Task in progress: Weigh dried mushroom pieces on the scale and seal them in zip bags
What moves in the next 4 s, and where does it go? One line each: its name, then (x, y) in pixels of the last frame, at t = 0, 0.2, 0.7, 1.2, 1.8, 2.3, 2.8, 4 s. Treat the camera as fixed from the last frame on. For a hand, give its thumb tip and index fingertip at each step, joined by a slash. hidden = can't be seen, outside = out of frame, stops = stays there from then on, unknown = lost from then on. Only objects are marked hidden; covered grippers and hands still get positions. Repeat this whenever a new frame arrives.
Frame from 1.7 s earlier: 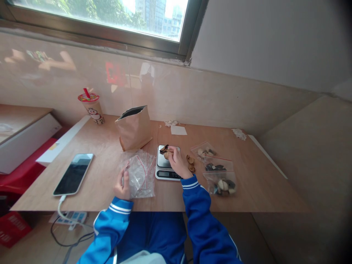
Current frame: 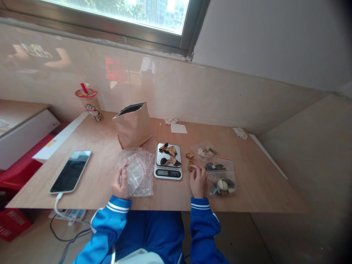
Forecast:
tan mushroom piece: (190, 166) (190, 166) (191, 167) (192, 167) (184, 154) (163, 152) stops
right hand: (195, 171)/(191, 167) (194, 170)/(191, 167) (190, 169)/(192, 165) (190, 169)/(195, 163) (180, 155)/(182, 152) (176, 151)/(173, 150) (194, 173)/(191, 171) (193, 172)/(189, 171)

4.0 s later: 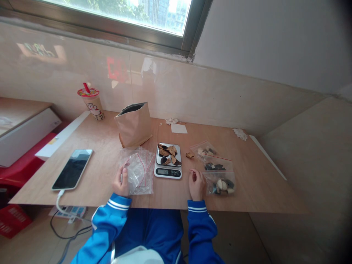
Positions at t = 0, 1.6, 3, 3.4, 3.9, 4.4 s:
brown paper pouch with red label: (134, 126) (140, 132) (143, 142) (138, 132) (142, 137) (142, 139)
left hand: (125, 169)/(127, 162) (131, 144)/(127, 138) (131, 149)/(129, 140) (130, 146)/(126, 144) (128, 148)/(125, 145) (128, 148)/(128, 143)
right hand: (192, 172)/(189, 170) (154, 134)/(151, 120) (145, 147)/(142, 146) (183, 159)/(185, 159) (190, 165)/(184, 164) (194, 166)/(190, 162)

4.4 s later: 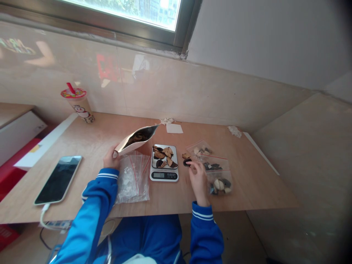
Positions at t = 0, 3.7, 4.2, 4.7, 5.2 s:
brown paper pouch with red label: (136, 142) (134, 154) (135, 157) (133, 155) (132, 152)
left hand: (121, 152)/(120, 146) (118, 153)/(117, 147) (115, 155)/(116, 149) (116, 153)/(114, 148) (116, 153)/(113, 148)

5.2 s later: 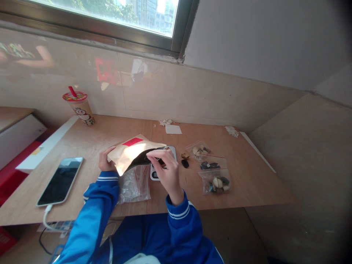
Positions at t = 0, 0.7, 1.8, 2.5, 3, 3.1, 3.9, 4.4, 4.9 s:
brown paper pouch with red label: (133, 153) (122, 133) (118, 132) stops
clear zip bag with red seal: (134, 183) (134, 183) (134, 183) (134, 183) (134, 183) (134, 183) (134, 183) (138, 179) (137, 166)
dark and tan mushroom piece: hidden (160, 164) (189, 178) (192, 177) stops
left hand: (118, 154)/(114, 149) (116, 149)/(109, 152) (123, 167)/(127, 164) (133, 174)/(130, 176) (135, 176)/(131, 179) (134, 176)/(131, 179) (133, 175)/(130, 178) (134, 178)/(136, 180) (130, 153)/(131, 159)
right hand: (151, 157)/(147, 156) (165, 168)/(160, 168) (189, 169)/(189, 170) (165, 162)/(164, 157) (194, 174)/(193, 169) (193, 174)/(193, 170) (191, 173)/(193, 169) (151, 176)/(150, 181) (169, 166)/(167, 160)

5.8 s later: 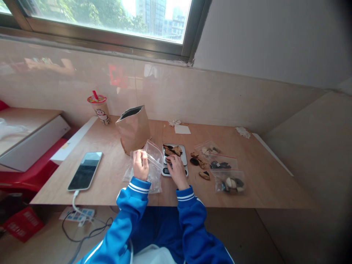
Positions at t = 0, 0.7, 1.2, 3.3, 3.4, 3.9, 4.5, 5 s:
clear zip bag with red seal: (152, 158) (150, 159) (151, 159) (152, 154) (154, 155) (159, 160) (161, 162) (161, 163)
pile of dried mushroom pieces: (173, 153) (169, 150) (169, 146) (150, 155) (153, 156) (157, 161) (157, 162) (155, 166)
right hand: (169, 161)/(166, 159) (164, 151)/(164, 143) (165, 143)/(164, 141) (160, 156)/(158, 152) (166, 153)/(162, 153) (176, 155)/(170, 155) (183, 154)/(176, 155) (184, 156)/(180, 158)

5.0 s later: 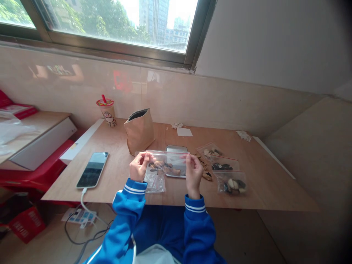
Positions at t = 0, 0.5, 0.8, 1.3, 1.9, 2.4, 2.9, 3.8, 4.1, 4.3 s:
clear zip bag with red seal: (166, 163) (159, 161) (156, 163) (155, 165) (153, 162) (151, 161) (152, 162) (155, 160) stops
pile of dried mushroom pieces: (161, 165) (159, 164) (156, 166) (154, 168) (153, 164) (151, 162) (153, 162) (155, 162) stops
left hand: (149, 154)/(150, 155) (154, 156)/(157, 153) (153, 156)/(151, 154) (152, 157)/(152, 155) (149, 155)/(147, 151) (150, 155)/(149, 155) (151, 154)/(150, 154) stops
right hand: (188, 156)/(184, 157) (158, 155)/(158, 159) (160, 154)/(158, 158) (156, 152)/(155, 157) (155, 154)/(157, 160) (153, 154)/(153, 154) (157, 153)/(154, 156) (156, 154)/(156, 155) (156, 154)/(155, 153) (159, 151)/(156, 155)

